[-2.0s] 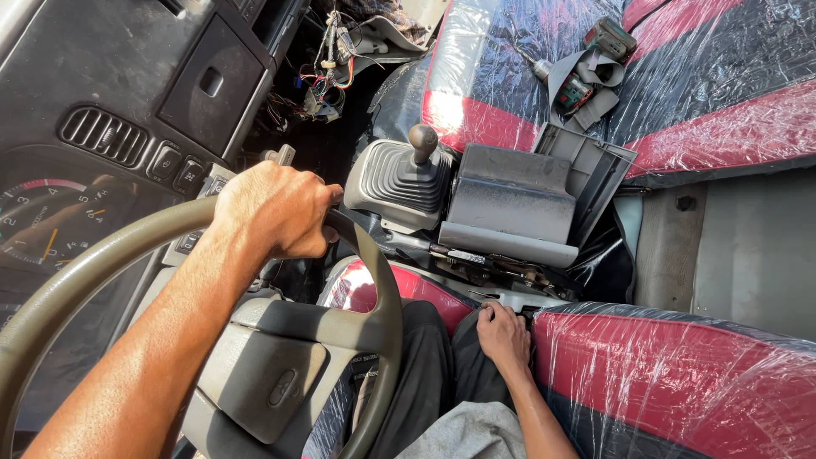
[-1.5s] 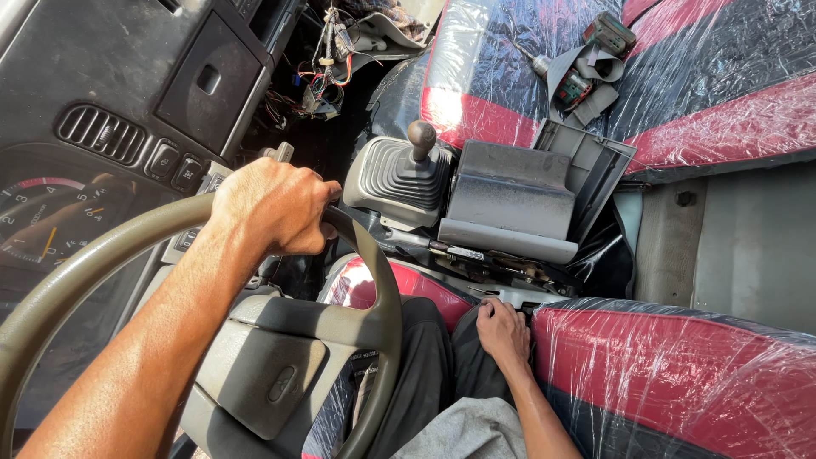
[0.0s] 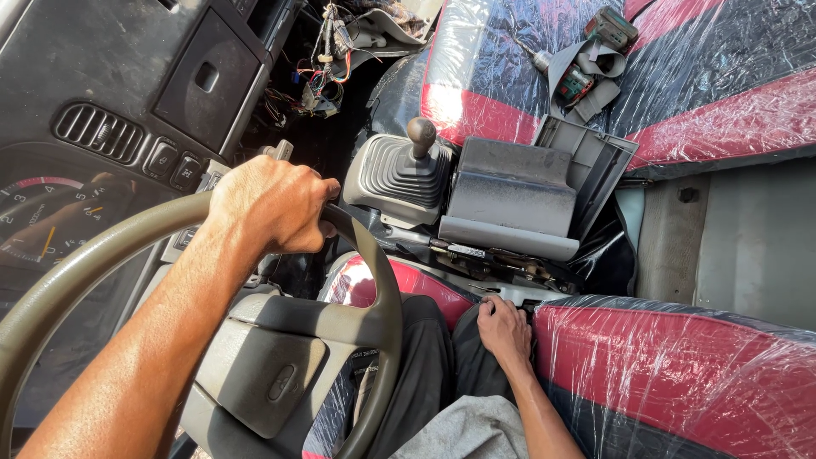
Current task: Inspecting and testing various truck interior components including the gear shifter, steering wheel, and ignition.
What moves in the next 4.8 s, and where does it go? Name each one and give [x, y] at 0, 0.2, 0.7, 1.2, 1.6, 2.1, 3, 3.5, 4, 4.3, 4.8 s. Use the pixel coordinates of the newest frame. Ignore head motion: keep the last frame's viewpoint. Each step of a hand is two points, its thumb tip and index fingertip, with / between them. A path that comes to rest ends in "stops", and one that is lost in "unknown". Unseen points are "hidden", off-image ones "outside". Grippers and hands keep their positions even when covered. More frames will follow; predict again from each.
gear shift lever with round knob: [421, 135] [421, 135] [421, 135] [421, 135] [421, 135] [421, 135] [421, 135] [434, 78] [422, 124] [428, 95] [431, 101]
left hand: [324, 238]/[330, 194] [323, 237]/[330, 195] [327, 240]/[330, 195] [327, 238]/[332, 193] [325, 237]/[330, 193] [326, 236]/[333, 191] [327, 232]/[322, 201] [309, 238]/[321, 205] [311, 228]/[312, 203] [314, 231]/[322, 203] [327, 232]/[322, 208]
right hand: [486, 306]/[485, 299] [486, 306]/[486, 300] [487, 307]/[486, 301] [487, 307]/[486, 300] [487, 307]/[487, 300] [487, 306]/[487, 300] [492, 277]/[491, 262] [424, 79]/[428, 73] [415, 132]/[413, 126] [418, 102]/[417, 97] [421, 106]/[421, 97]

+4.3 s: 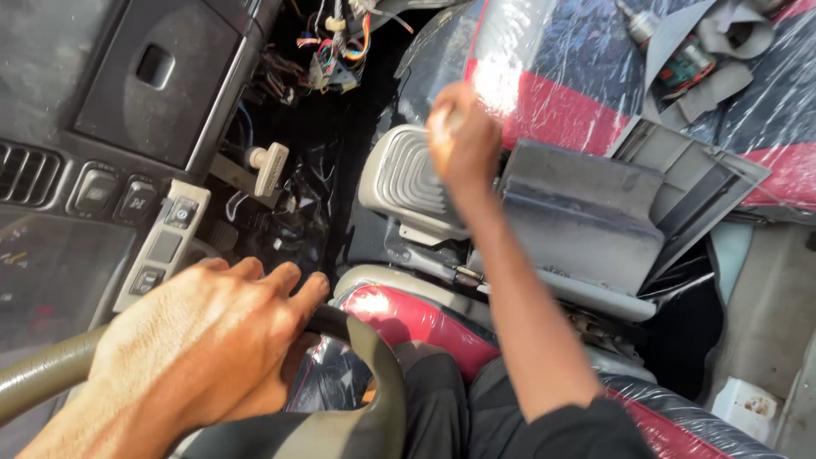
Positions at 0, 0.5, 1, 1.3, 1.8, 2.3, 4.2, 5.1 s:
gear shift lever with round knob: [455, 130] [459, 135] [445, 160] [451, 161] [446, 169] stops
left hand: [269, 354]/[286, 298] [288, 355]/[285, 311] [284, 358]/[295, 310] [296, 365]/[288, 315] [298, 353]/[286, 309] [270, 386]/[273, 341] [293, 414]/[279, 363] [303, 405]/[266, 373]
right hand: [440, 117]/[439, 110] [443, 122]/[444, 111] [430, 138]/[431, 128] [427, 154]/[447, 122] [489, 341]/[497, 317] [477, 355]/[484, 348] [479, 354]/[482, 351] [486, 352]/[492, 347]

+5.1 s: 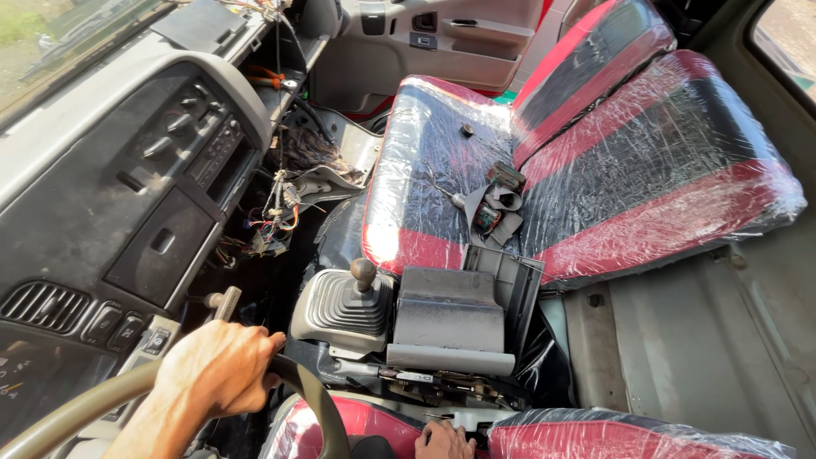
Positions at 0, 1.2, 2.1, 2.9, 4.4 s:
left hand: [272, 378]/[249, 361] [268, 377]/[262, 348] stops

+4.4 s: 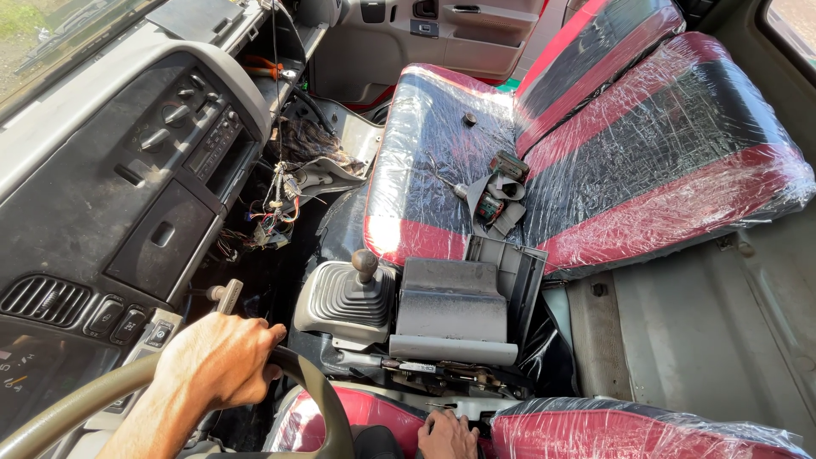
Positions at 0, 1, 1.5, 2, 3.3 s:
left hand: [272, 376]/[263, 345] [276, 372]/[267, 343] [257, 374]/[269, 353] [256, 372]/[273, 346] [270, 369]/[274, 350]
right hand: [425, 430]/[430, 428] [428, 429]/[433, 428] [442, 427]/[448, 422] [443, 422]/[448, 418] [456, 418]/[461, 412]

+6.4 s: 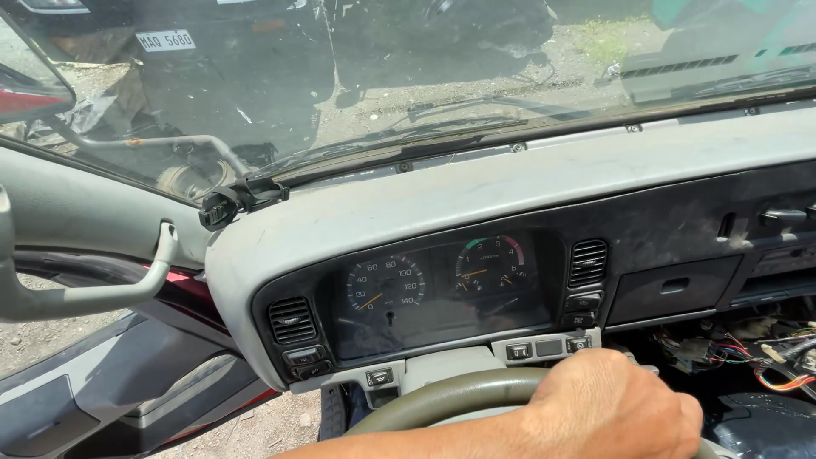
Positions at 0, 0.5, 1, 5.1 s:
left hand: [665, 434]/[635, 421] [654, 432]/[621, 410] [674, 445]/[640, 416] outside

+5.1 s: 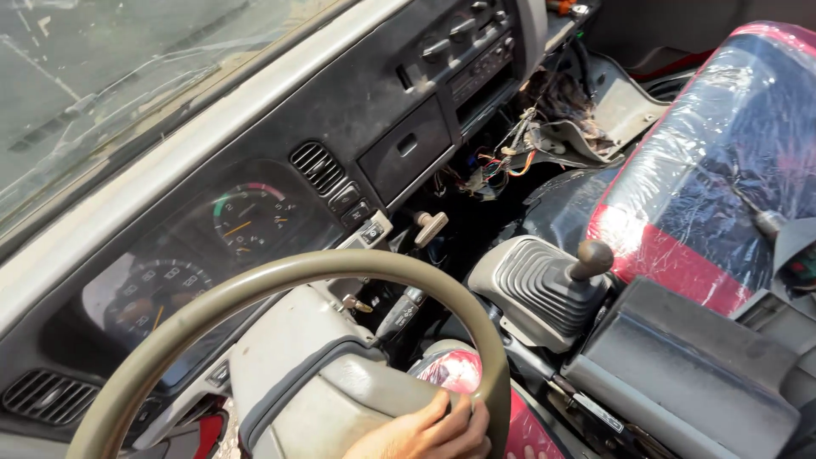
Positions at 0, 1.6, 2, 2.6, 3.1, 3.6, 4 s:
left hand: [456, 426]/[480, 419] [453, 444]/[480, 419] [460, 444]/[483, 417] [470, 458]/[485, 414] [467, 446]/[486, 408] [466, 444]/[486, 410] [461, 441]/[484, 411]

